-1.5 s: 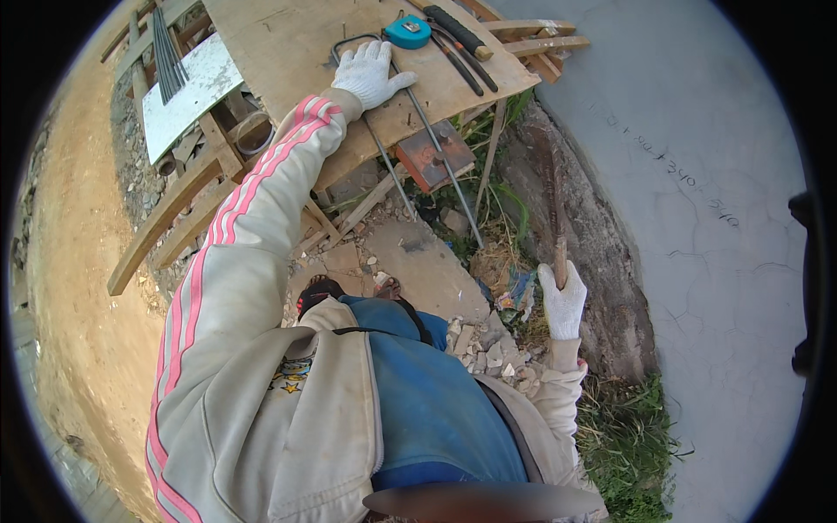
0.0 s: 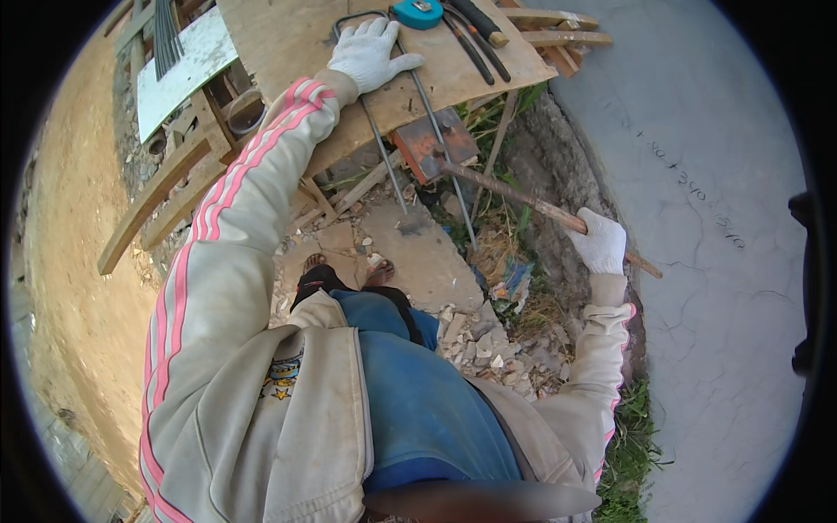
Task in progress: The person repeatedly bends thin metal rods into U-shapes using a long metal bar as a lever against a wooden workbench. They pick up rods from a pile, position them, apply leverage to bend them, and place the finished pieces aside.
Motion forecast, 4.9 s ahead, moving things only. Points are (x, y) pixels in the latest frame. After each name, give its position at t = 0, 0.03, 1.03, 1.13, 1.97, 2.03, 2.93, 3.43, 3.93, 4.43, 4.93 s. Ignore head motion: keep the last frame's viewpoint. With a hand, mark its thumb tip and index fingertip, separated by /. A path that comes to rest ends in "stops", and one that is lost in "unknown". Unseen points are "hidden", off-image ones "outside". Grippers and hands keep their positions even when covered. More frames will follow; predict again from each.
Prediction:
bent thin metal rod: (430, 112) (431, 113) (430, 103) (431, 104) (447, 107) (450, 107) (448, 98) stops
long rusty metal bending bar: (547, 209) (549, 210) (537, 233) (532, 245) (515, 275) (513, 277) (515, 276) (500, 279) (492, 289) (444, 292) (465, 300)
left hand: (419, 60)/(395, 22) (419, 60)/(395, 21) (428, 59)/(411, 54) (423, 63)/(405, 59) (431, 57)/(405, 38) (432, 57)/(406, 33) (421, 66)/(415, 26) stops
right hand: (566, 224)/(580, 223) (566, 226)/(579, 225) (603, 296)/(605, 313) (590, 319)/(589, 336) (523, 373)/(530, 378) (519, 378)/(524, 385) (509, 395)/(519, 412) (497, 388)/(503, 406) (476, 401)/(487, 414) (388, 399)/(402, 416) (434, 414)/(448, 431)

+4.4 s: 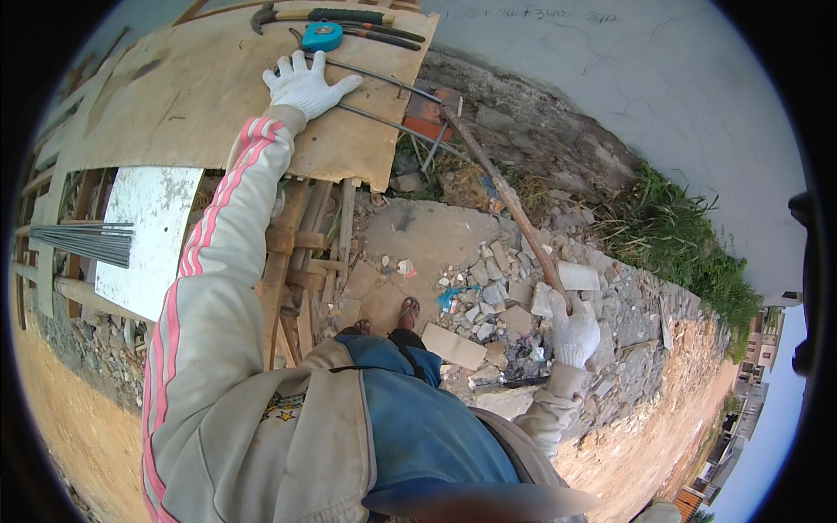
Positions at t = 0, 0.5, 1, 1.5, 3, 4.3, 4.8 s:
bent thin metal rod: (396, 84) (393, 83) (395, 83) (402, 83) (385, 80) (363, 77) (392, 94)
long rusty metal bending bar: (510, 201) (529, 190) (515, 202) (509, 210) (474, 123) (466, 88) (465, 91)
left hand: (354, 83)/(317, 52) (353, 78)/(318, 52) (355, 78)/(319, 50) (358, 78)/(322, 51) (343, 60)/(341, 50) (344, 104)/(319, 98) (368, 85)/(316, 76)
right hand: (553, 297)/(567, 302) (587, 270)/(600, 278) (572, 295)/(575, 301) (549, 311)/(561, 308) (459, 142)/(453, 149) (455, 124)/(453, 123) (463, 123)/(462, 126)

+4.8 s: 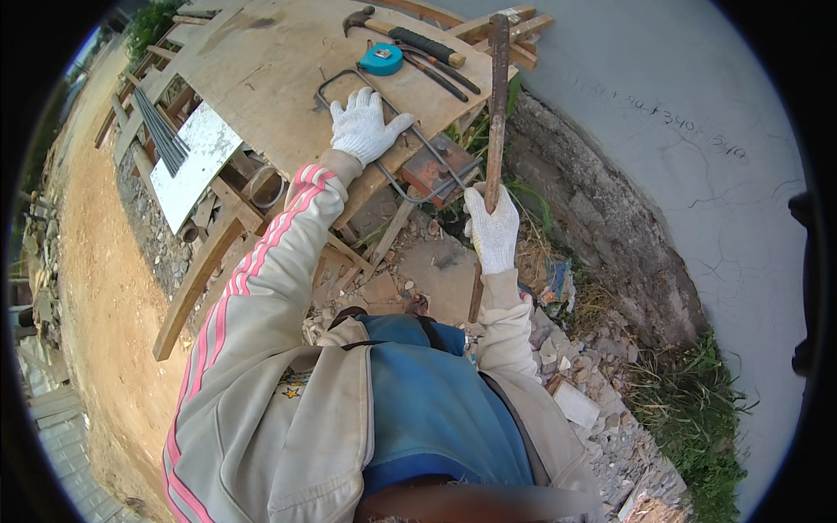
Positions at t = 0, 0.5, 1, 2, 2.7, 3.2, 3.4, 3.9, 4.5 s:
bent thin metal rod: (422, 139) (437, 143) (420, 134) (416, 134) (418, 135) (412, 132) (403, 131) (439, 125) (437, 120)
long rusty metal bending bar: (494, 163) (549, 262) (555, 230) (556, 196) (555, 210) (530, 255) (513, 269) (515, 280) (517, 287)
left hand: (411, 121)/(373, 94) (416, 114)/(373, 83) (394, 87)/(359, 69) (386, 68)/(350, 51) (391, 74)/(360, 50) (385, 80)/(360, 53) (374, 79)/(345, 51) (405, 86)/(366, 68) (404, 82)/(366, 64)
right hand: (473, 197)/(476, 200) (536, 287)/(543, 277) (562, 244)/(574, 245) (558, 205)/(572, 200) (549, 214)/(572, 216) (527, 260)/(540, 272) (510, 275)/(517, 292) (521, 322)/(529, 329) (523, 389)/(533, 389)

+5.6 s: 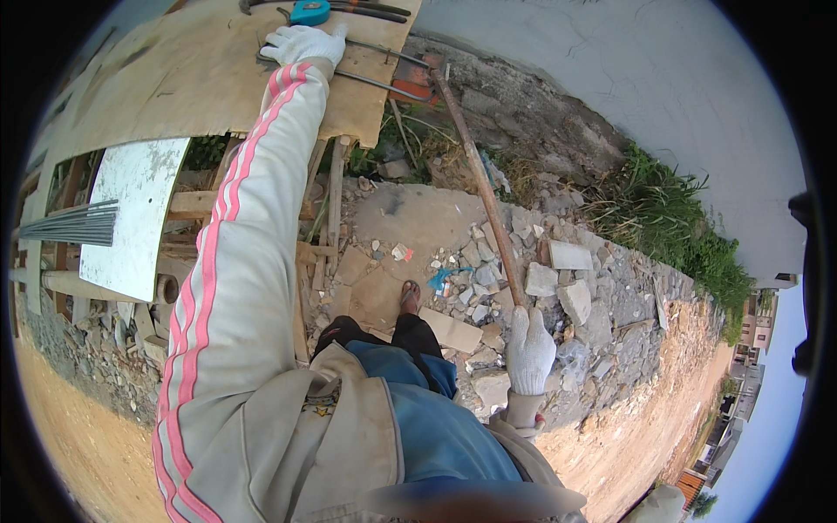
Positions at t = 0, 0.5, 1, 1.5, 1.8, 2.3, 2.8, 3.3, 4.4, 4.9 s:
bent thin metal rod: (385, 51) (386, 50) (391, 51) (391, 52) (391, 51) (370, 47) (350, 52) (324, 67) (341, 61) (364, 109)
long rusty metal bending bar: (487, 195) (486, 194) (441, 208) (391, 207) (363, 207) (423, 223) (566, 198) (489, 110) (462, 61) (450, 50)
left hand: (341, 28)/(288, 29) (351, 41)/(299, 31) (354, 41)/(302, 31) (351, 42)/(300, 30) (353, 41)/(300, 31) (332, 29)/(304, 26) (278, 44)/(254, 39) (244, 69)/(226, 72) (271, 104)/(273, 90) (326, 230)/(313, 221)
right hand: (515, 314)/(521, 319) (521, 335)/(513, 353) (436, 354)/(425, 372) (340, 342)/(338, 367) (299, 328)/(286, 352) (395, 359)/(403, 380) (528, 298)/(533, 293) (476, 119)/(477, 122) (452, 76)/(458, 81) (450, 65)/(452, 60)

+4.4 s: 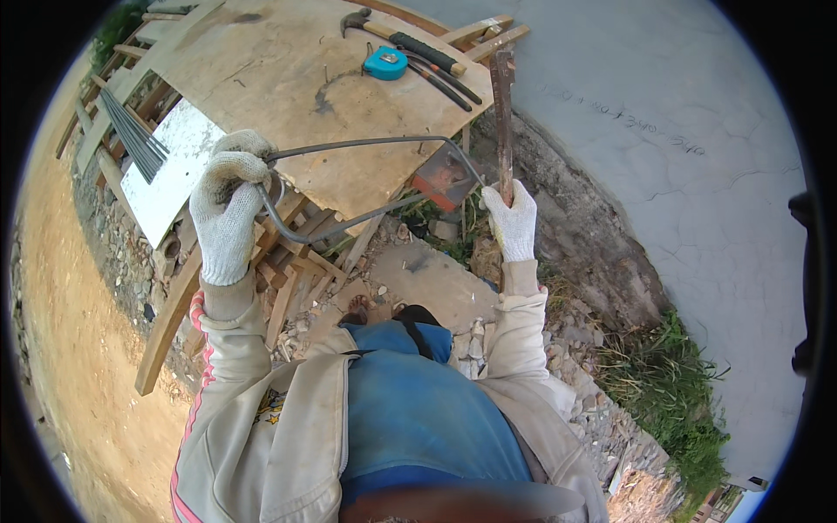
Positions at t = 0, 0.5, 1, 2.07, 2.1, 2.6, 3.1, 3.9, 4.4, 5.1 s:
bent thin metal rod: (360, 143) (373, 193) (358, 205) (367, 211) (368, 210) (363, 206) (367, 207) (369, 220) (365, 206) (364, 213)
long rusty metal bending bar: (505, 177) (496, 161) (479, 162) (482, 167) (483, 168) (487, 173) (494, 181) stops
left hand: (260, 178)/(258, 171) (292, 282)/(288, 268) (287, 291)/(282, 281) (300, 292)/(302, 289) (299, 292)/(303, 292) (282, 280)/(296, 287) (275, 286)/(290, 296) (286, 301)/(303, 310) (269, 273)/(283, 283) (280, 282)/(294, 289)
right hand: (486, 188)/(492, 195) (487, 177)/(495, 172) (470, 177)/(474, 176) (470, 182)/(479, 183) (470, 182)/(479, 183) (471, 191)/(478, 194) (474, 206)/(480, 206) (478, 205)/(482, 209) (473, 209)/(478, 213) (476, 200)/(480, 204)

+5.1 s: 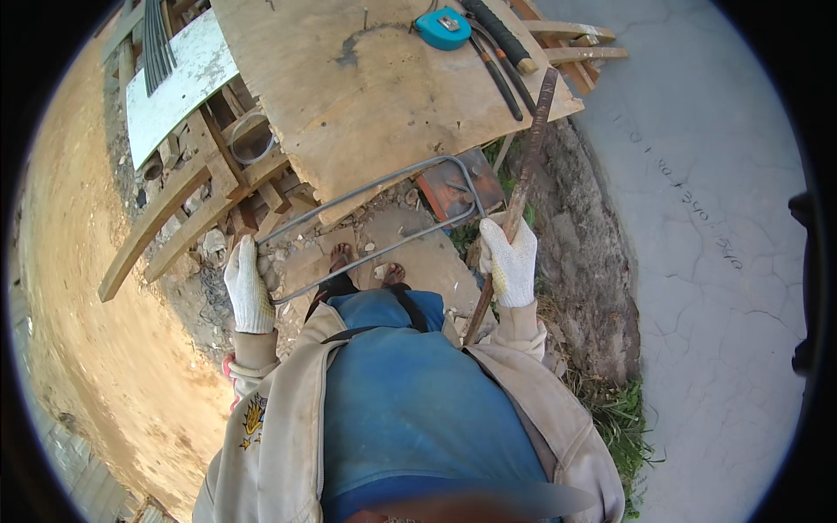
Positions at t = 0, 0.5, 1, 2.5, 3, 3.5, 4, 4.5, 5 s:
bent thin metal rod: (353, 194) (354, 187) (356, 182) (360, 171) (358, 169) stops
long rusty metal bending bar: (515, 207) (508, 197) (507, 206) (504, 308) (540, 289) (521, 260) (521, 264) (547, 272) (565, 254)
left hand: (245, 238)/(258, 249) (249, 242)/(260, 250) (260, 230)/(258, 232) (267, 220)/(264, 224) (266, 219)/(264, 224) (265, 214)/(263, 215) stops
right hand: (484, 223)/(487, 227) (480, 207)/(482, 213) (480, 207)/(483, 215) (511, 339)/(508, 342) (544, 318)/(535, 322) (534, 287)/(528, 304) (532, 289)/(531, 300) (554, 292)/(557, 298) (565, 264)/(579, 266)

